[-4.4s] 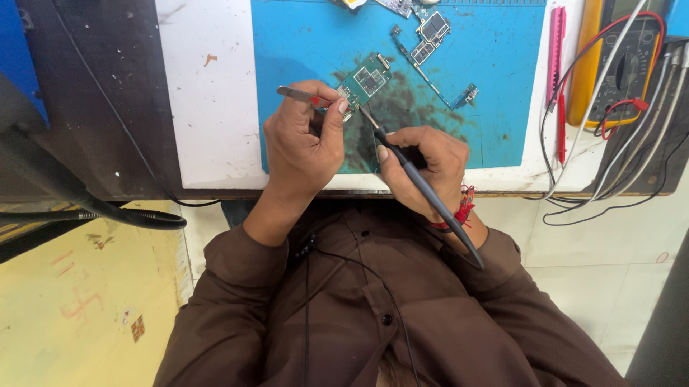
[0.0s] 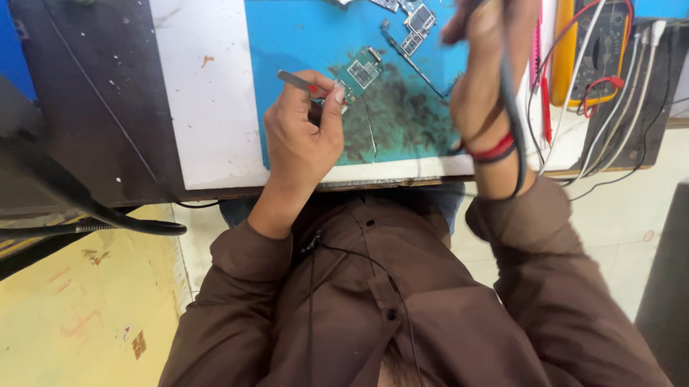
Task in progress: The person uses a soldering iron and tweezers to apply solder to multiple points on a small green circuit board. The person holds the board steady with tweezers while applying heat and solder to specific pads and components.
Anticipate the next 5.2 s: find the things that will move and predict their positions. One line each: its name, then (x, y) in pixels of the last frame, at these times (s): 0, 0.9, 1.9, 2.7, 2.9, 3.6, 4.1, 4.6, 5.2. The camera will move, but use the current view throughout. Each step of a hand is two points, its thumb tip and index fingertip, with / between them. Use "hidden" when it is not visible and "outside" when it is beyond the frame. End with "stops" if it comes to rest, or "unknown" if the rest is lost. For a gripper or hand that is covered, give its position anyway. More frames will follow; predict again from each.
grey soldering iron: (506, 70) (419, 159) stops
right hand: (455, 18)/outside (380, 130)/(389, 123) stops

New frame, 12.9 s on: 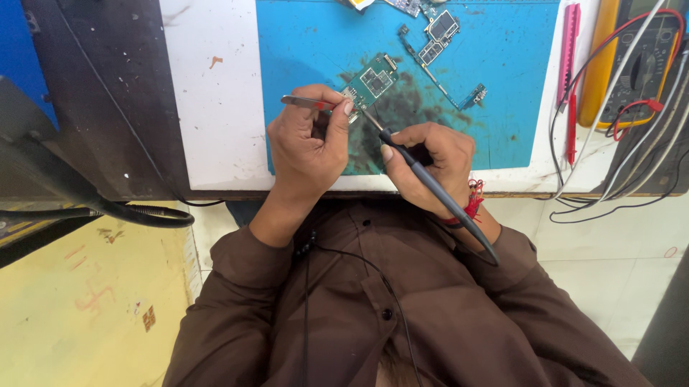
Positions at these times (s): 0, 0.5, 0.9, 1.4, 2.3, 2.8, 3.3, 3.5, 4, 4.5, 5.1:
grey soldering iron: (426, 180) (428, 180) (427, 180) (425, 182) (425, 179) (430, 178) (409, 162) (392, 146) (391, 148) (390, 140) (433, 169)
red and silver tweezers: (313, 104) (313, 103) (312, 104) (312, 104) (312, 103) (297, 103) (311, 123) (284, 116) (286, 117) (291, 119) (310, 122)
small green circuit board: (367, 86) (368, 86) (368, 86) (368, 86) (367, 86) (365, 92) (369, 99) (372, 97) (356, 105) (356, 101) (359, 105)
left hand: (347, 101)/(339, 98) (347, 101)/(338, 99) (346, 101)/(338, 98) (347, 101)/(338, 98) (346, 101)/(338, 98) (329, 97)/(320, 90) (332, 122)/(324, 110) (310, 114)/(300, 102) (314, 112)/(300, 100) (317, 112)/(308, 93) (336, 111)/(331, 95)
right hand: (389, 146)/(400, 137) (389, 147)/(401, 140) (388, 146)/(400, 140) (386, 147)/(397, 139) (390, 144)/(401, 140) (391, 143)/(399, 124) (381, 130)/(389, 101) (355, 131)/(390, 82) (375, 131)/(367, 95) (373, 117)/(368, 85) (400, 137)/(406, 107)

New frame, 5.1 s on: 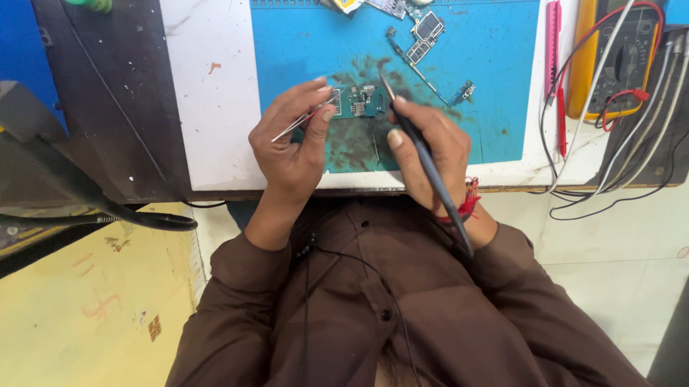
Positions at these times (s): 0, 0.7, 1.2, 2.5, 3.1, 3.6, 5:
red and silver tweezers: (305, 118) (300, 112) (306, 116) (319, 119) stops
left hand: (330, 107)/(324, 92) (328, 104)/(324, 94) (336, 109)/(333, 98) (346, 110)/(344, 98) stops
right hand: (394, 131)/(398, 101) (384, 135)/(395, 122) (390, 135)/(400, 129) (385, 134)/(395, 128) stops

